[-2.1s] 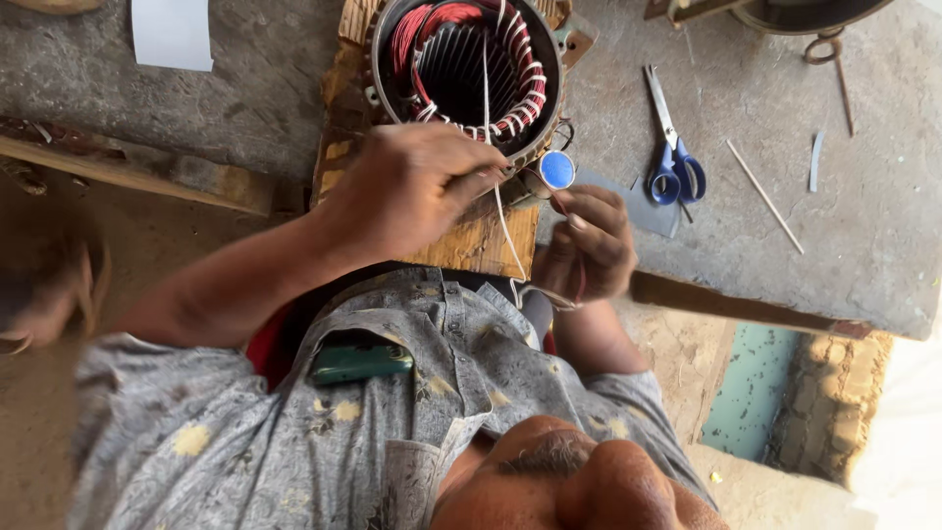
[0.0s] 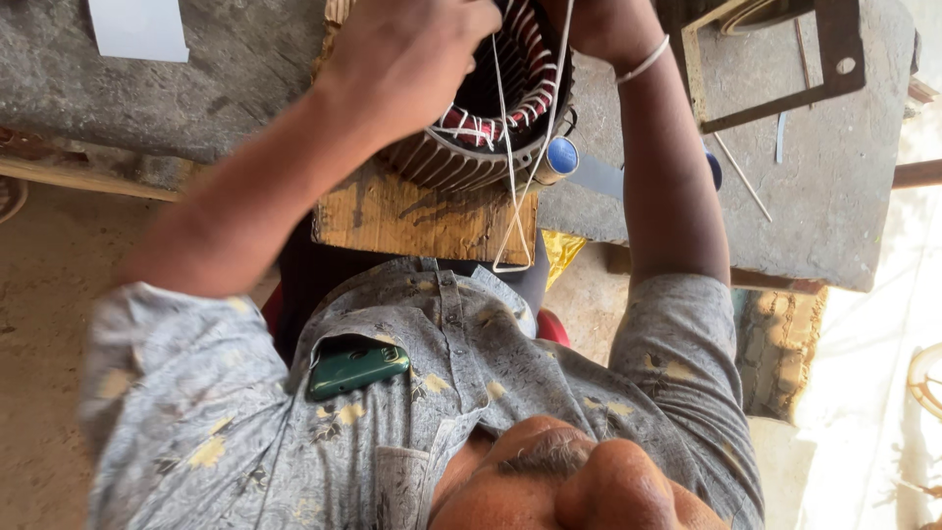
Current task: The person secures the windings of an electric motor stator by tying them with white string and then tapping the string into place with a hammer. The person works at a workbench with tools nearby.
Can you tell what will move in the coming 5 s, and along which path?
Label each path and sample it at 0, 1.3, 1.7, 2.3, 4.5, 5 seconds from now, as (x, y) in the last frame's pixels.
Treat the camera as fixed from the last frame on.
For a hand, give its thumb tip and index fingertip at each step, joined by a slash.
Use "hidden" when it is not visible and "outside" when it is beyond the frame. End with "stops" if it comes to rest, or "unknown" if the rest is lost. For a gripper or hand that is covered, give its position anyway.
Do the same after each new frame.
electric motor stator: (478, 91) hidden hidden (510, 113) (515, 104) (502, 104)
left hand: (469, 41)/(473, 18) outside unknown

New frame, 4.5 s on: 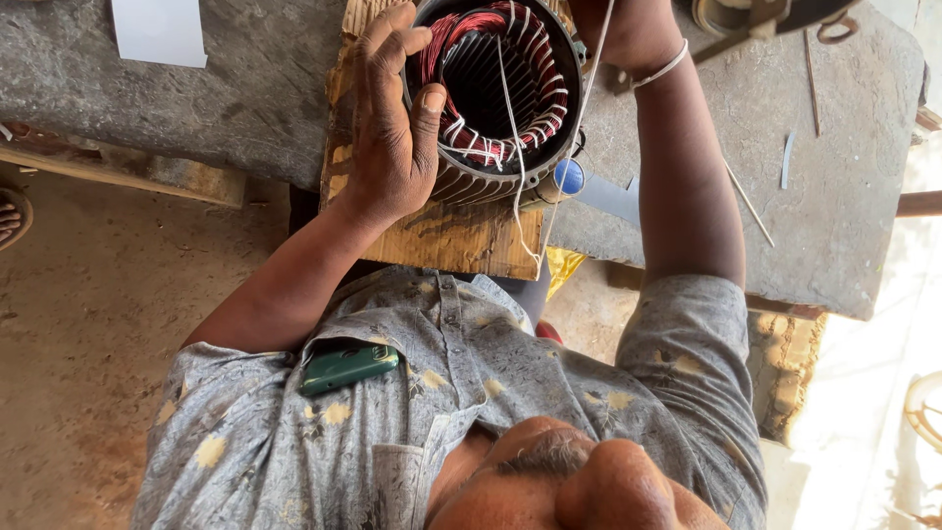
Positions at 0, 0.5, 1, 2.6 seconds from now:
white string: hidden hidden (515, 147) (548, 226)
left hand: (434, 92)/(424, 37) (470, 25)/(451, 39) (474, 145)/(461, 159) (524, 169)/(548, 108)

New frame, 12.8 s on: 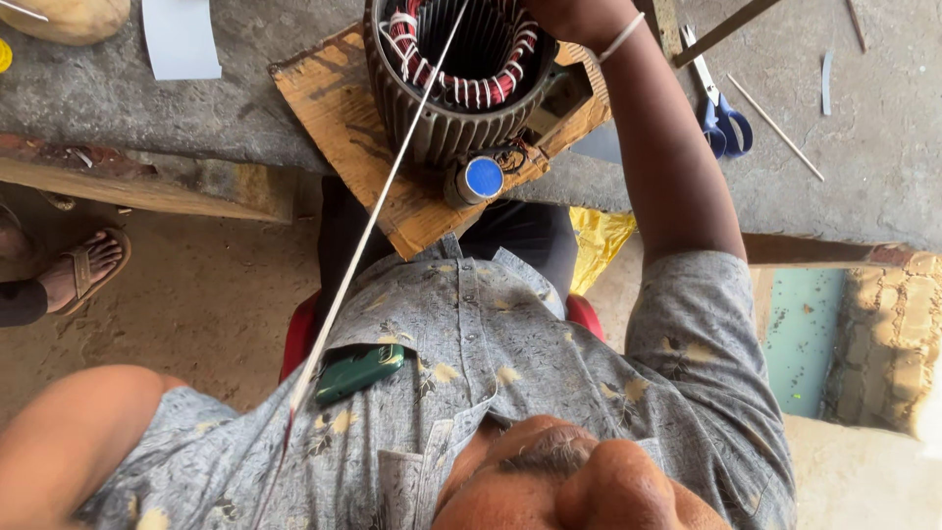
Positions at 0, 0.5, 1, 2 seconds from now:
white string: (386, 191) (352, 224) (315, 260) (536, 75)
red wire lacing needle: (280, 456) hidden hidden (548, 148)

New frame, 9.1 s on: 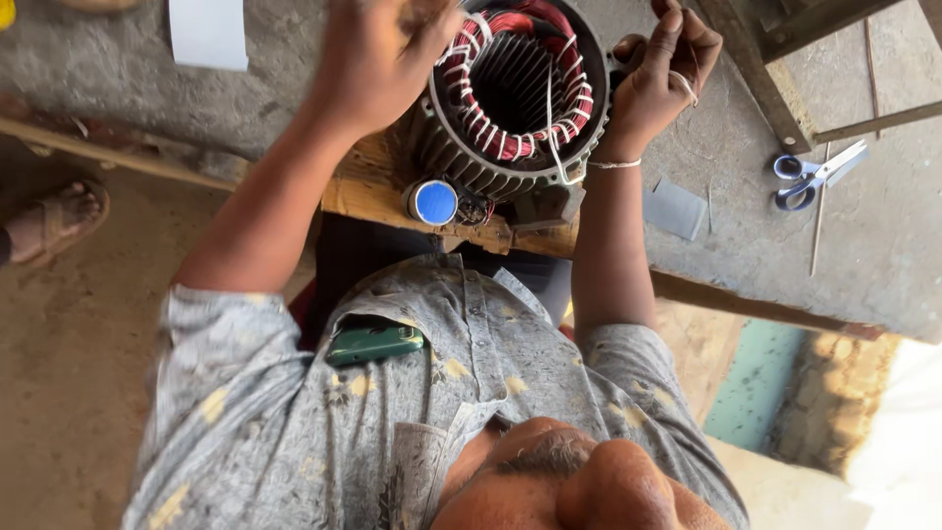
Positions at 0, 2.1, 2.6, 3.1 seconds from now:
electric motor stator: (511, 91) hidden (500, 100) (495, 102)
white string: (556, 147) hidden (503, 96) (461, 192)
red wire lacing needle: hidden hidden (452, 157) (370, 390)
left hand: (445, 13)/(435, 15) (535, 39)/(516, 50) (403, 191)/(401, 217) (253, 426)/(260, 452)

